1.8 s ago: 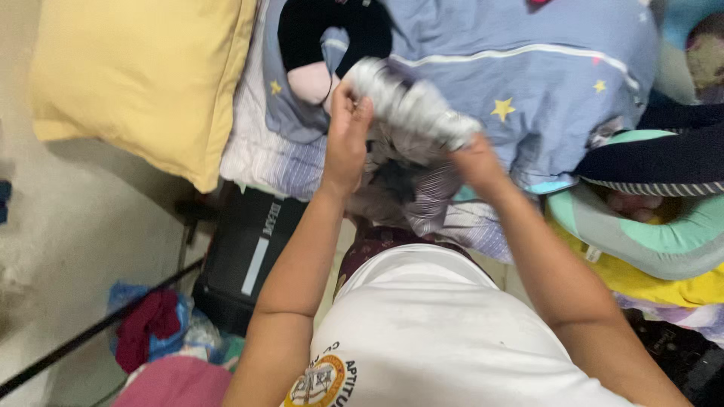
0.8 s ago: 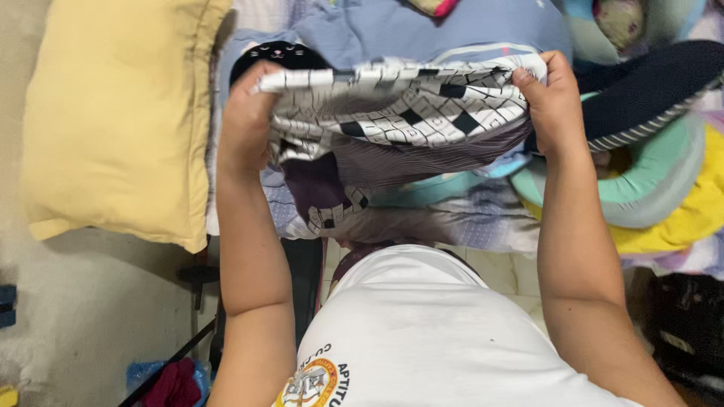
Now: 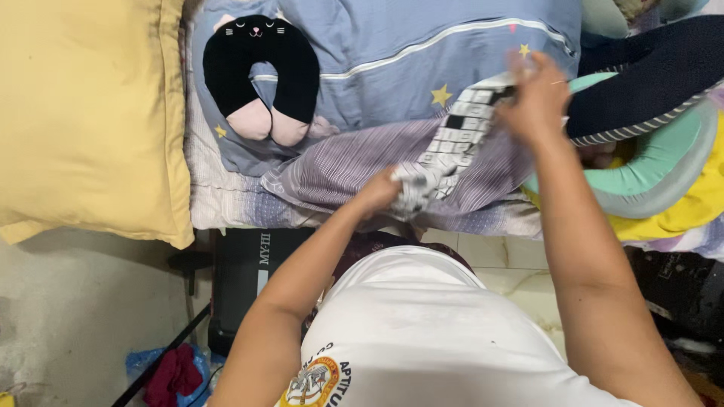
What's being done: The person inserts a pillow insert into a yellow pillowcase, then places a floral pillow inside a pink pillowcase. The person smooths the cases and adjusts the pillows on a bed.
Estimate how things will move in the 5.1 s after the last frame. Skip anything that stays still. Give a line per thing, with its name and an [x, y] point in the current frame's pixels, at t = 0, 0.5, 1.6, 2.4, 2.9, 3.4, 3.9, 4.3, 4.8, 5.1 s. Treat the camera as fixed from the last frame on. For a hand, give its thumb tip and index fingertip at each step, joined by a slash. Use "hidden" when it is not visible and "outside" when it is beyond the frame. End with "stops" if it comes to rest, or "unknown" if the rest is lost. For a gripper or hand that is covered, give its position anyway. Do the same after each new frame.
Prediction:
purple striped pillowcase with black-and-white grid pattern: [419, 164] [319, 160] [373, 122] [396, 132] [431, 157] [439, 184] stops
left hand: [400, 188]/[403, 178] [217, 168]/[224, 142] [402, 150]/[390, 147] [365, 173]/[369, 156] [416, 181]/[412, 172] [437, 215]/[433, 207] [325, 365]/[316, 356] outside outside outside
right hand: [504, 107]/[515, 70] [366, 115]/[361, 100] [413, 124]/[445, 100] [459, 152]/[502, 124] [512, 184]/[526, 169] [442, 192]/[434, 165] [329, 316]/[309, 315] outside outside outside

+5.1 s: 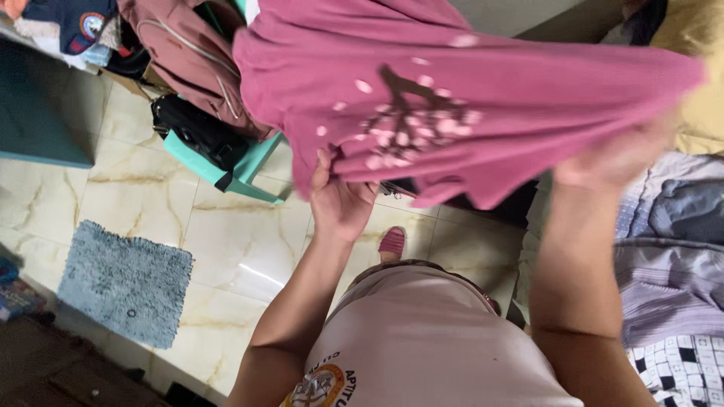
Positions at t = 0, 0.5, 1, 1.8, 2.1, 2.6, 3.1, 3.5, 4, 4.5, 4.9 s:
pink pillowcase: [430, 107] [588, 202] outside outside outside outside outside outside outside outside outside
left hand: [319, 152]/[341, 143] [550, 172]/[571, 161] outside outside outside outside outside outside outside outside outside
right hand: [670, 83]/[627, 70] outside outside outside outside outside outside outside outside outside outside

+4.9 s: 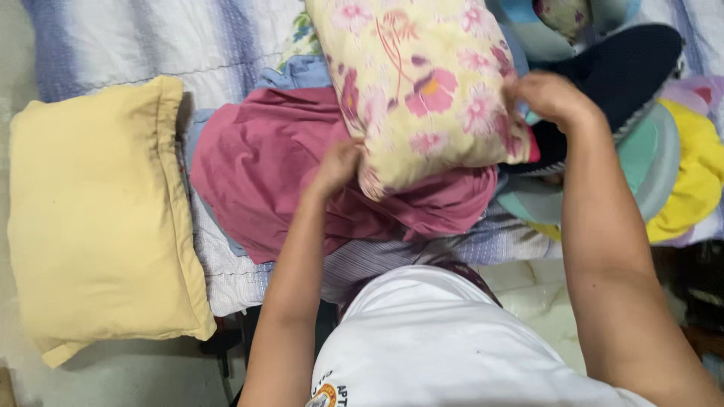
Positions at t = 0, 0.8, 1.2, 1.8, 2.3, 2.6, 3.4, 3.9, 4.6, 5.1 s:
pink pillowcase: [294, 175] [289, 176] [284, 172] [270, 166] [264, 177] [260, 174] [282, 173] [278, 163] [297, 142] [288, 132]
cream pillow with pink flowers: [424, 90] [465, 114] [444, 147] [447, 186] [415, 211] [400, 204] [408, 195] [451, 189] [429, 178] [430, 155]
left hand: [362, 147]/[371, 138] [319, 130]/[317, 134] [344, 135]/[345, 137] [299, 123]/[305, 122] [361, 139]/[368, 144] [350, 138]/[343, 136] [330, 139]/[336, 145] [389, 166]/[389, 158] [409, 161]/[378, 124] [367, 82]/[372, 87]
right hand: [502, 90]/[509, 86] [577, 134]/[557, 89] [490, 142]/[510, 64] [533, 166]/[532, 105] [429, 167]/[411, 137] [430, 149]/[419, 135] [431, 233]/[426, 163] [417, 139]/[431, 99] [470, 174]/[521, 126] [457, 183]/[490, 129]

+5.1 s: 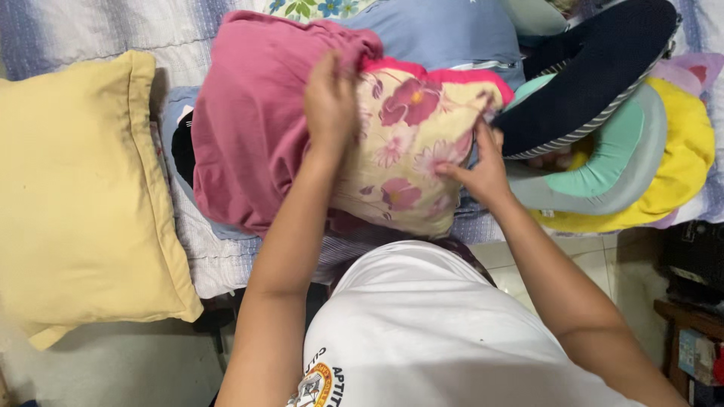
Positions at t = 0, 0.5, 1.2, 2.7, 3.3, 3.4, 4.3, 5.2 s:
pink pillowcase: [266, 113] [281, 113] [245, 119] [248, 128] [277, 133] [282, 138] [293, 136] [272, 128]
cream pillow with pink flowers: [413, 141] [404, 195] [370, 128] [337, 196] [370, 99] [370, 99] [370, 99] hidden
navy neck pillow with striped edge: [594, 79] [594, 79] [594, 79] [594, 79] [594, 79] [594, 79] [640, 134] [507, 80]
left hand: [349, 63]/[355, 68] [430, 66]/[447, 49] [298, 178]/[300, 175] [326, 146]/[327, 133] [372, 155]/[368, 142] [409, 185]/[408, 165] [370, 168]/[374, 146] [454, 170]/[476, 107]
right hand: [441, 172]/[475, 117] [404, 104]/[401, 82] [360, 120]/[356, 117] [383, 144]/[375, 143] [468, 137]/[463, 130] [479, 148]/[472, 127] [637, 168]/[635, 119] [494, 147]/[501, 123]

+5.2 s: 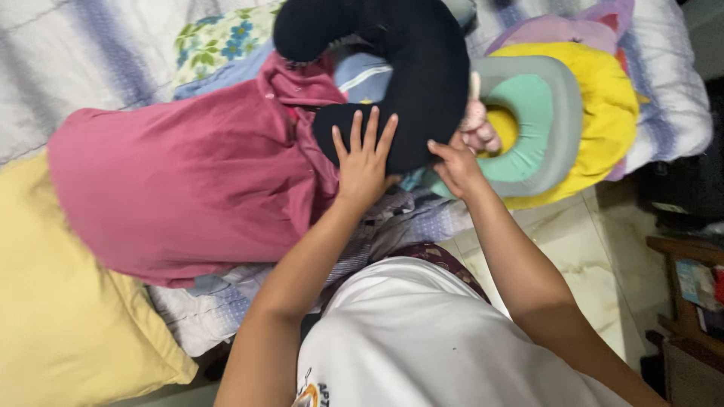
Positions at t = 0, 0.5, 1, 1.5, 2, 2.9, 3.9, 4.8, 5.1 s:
purple striped pillowcase with black-and-white grid pattern: [385, 226] [385, 226] [385, 226] [385, 226] [385, 226] [272, 265] [302, 274] stops
pink pillowcase: [198, 187] [198, 187] [198, 187] [198, 187] [198, 187] [137, 270] [124, 285] [98, 282] [106, 277]
navy neck pillow with striped edge: [413, 85] [378, 26] [343, 21] [352, 31] [345, 62] hidden hidden hidden hidden
small pink plush bunny: [477, 122] [445, 128] [447, 167] [459, 190] [427, 133] [424, 138] [411, 159] hidden hidden
blue pillow with stars and cloud: [362, 77] [362, 77] [362, 77] [362, 77] [362, 77] [362, 77] [330, 165] [310, 135] [312, 170]
teal polka-dot pillow: hidden hidden hidden hidden hidden [346, 291] [346, 291] [346, 291] [339, 273]
left hand: [394, 179]/[392, 118] [357, 90]/[366, 46] [342, 84]/[354, 44] [369, 101]/[366, 53] [350, 197]/[323, 171] [190, 245]/[198, 235] [319, 282]/[246, 256] [219, 193]/[211, 186] [235, 193]/[225, 181]
right hand: [431, 146]/[436, 118] [447, 123]/[456, 96] [414, 123]/[418, 94] [448, 154]/[434, 147] [463, 120]/[470, 113] [420, 157]/[446, 120] [317, 184]/[334, 148] [403, 142]/[380, 103] [363, 230]/[397, 200]

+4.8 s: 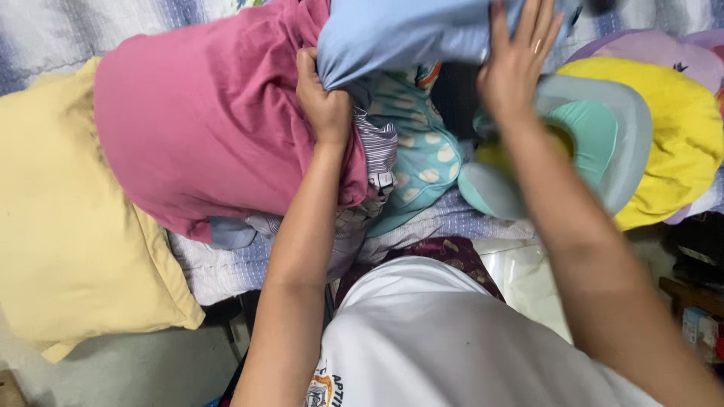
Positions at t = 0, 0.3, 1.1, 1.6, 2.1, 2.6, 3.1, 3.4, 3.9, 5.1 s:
purple striped pillowcase with black-and-white grid pattern: [373, 170] [373, 170] [373, 170] [373, 170] [373, 170] [354, 247] [503, 165] [518, 136] [514, 141] [478, 147]
pink pillowcase: [221, 124] [223, 125] [246, 136] [272, 154] [246, 171] [249, 190] [240, 188] [257, 178] stops
blue pillow with stars and cloud: [419, 34] [423, 65] [449, 73] [431, 90] stops
teal polka-dot pillow: [419, 153] [407, 192] [525, 179] [645, 165] [592, 204] stops
left hand: [329, 71]/[327, 59] [337, 79]/[334, 62] [349, 89]/[352, 61] [369, 165]/[370, 147] [191, 144]/[182, 141] [211, 154]/[211, 154] [245, 149]/[239, 146] [481, 196]/[458, 174] [409, 192]/[416, 182] [390, 177]/[393, 164]
right hand: [504, 60]/[500, 8] [423, 163]/[465, 136] unknown

